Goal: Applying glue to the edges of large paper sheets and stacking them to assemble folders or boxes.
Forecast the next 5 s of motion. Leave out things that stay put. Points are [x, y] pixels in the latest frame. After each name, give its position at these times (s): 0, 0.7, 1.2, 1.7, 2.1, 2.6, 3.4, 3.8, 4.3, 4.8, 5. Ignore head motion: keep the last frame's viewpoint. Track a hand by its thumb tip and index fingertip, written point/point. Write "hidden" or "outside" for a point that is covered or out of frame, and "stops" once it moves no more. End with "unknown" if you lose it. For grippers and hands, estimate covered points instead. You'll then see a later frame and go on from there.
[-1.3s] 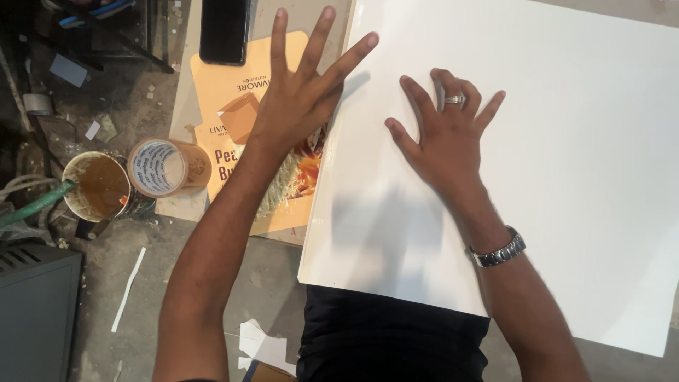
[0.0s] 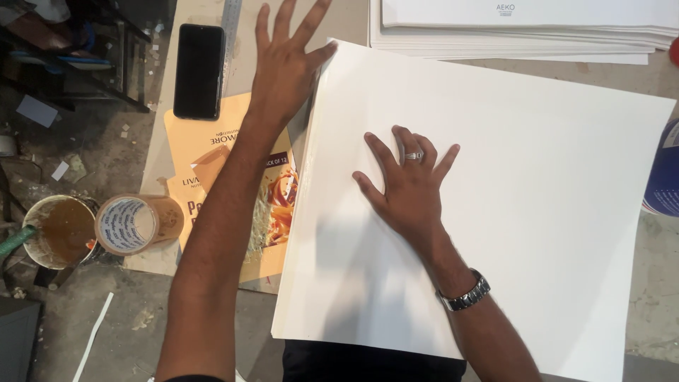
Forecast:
large white paper sheet: [472, 212] [487, 210] [488, 213] [490, 222] [497, 235] [491, 251] [607, 24] outside outside outside outside
left hand: [315, 56]/[332, 51] [314, 51]/[324, 44] [331, 63]/outside [312, 173]/[284, 117] [350, 299]/[357, 264] [356, 300]/[338, 271] [381, 296]/[365, 274] [382, 292]/[363, 265] [382, 291]/[357, 259] stops
right hand: [356, 177]/[369, 139] [357, 178]/[369, 139] [357, 178]/[370, 141] [360, 183]/[374, 147] [388, 180]/[387, 173] [375, 363]/[363, 282] [472, 55]/[466, 39] outside [405, 12]/[414, 0] [395, 25]/outside [394, 24]/outside

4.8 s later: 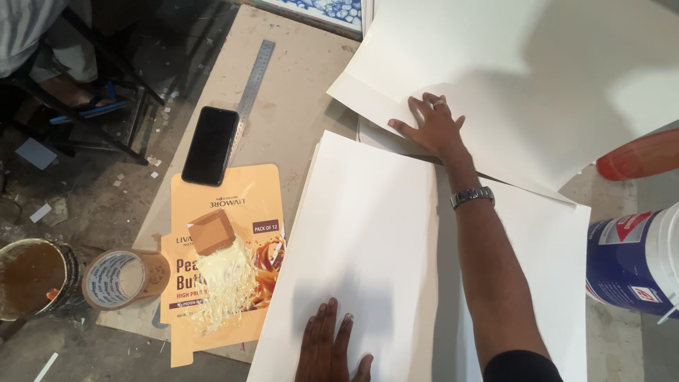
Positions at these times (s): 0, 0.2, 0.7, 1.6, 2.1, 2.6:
large white paper sheet: [515, 74] [513, 74] [453, 11] hidden hidden hidden
left hand: [366, 355]/[346, 319] [366, 355]/[346, 318] [369, 358]/[347, 318] [237, 304]/[221, 280] [256, 283]/[243, 254] [242, 315]/[235, 291]
right hand: [390, 125]/[410, 102] [390, 125]/[413, 99] [379, 161]/[377, 150] [361, 270]/[370, 235] stops

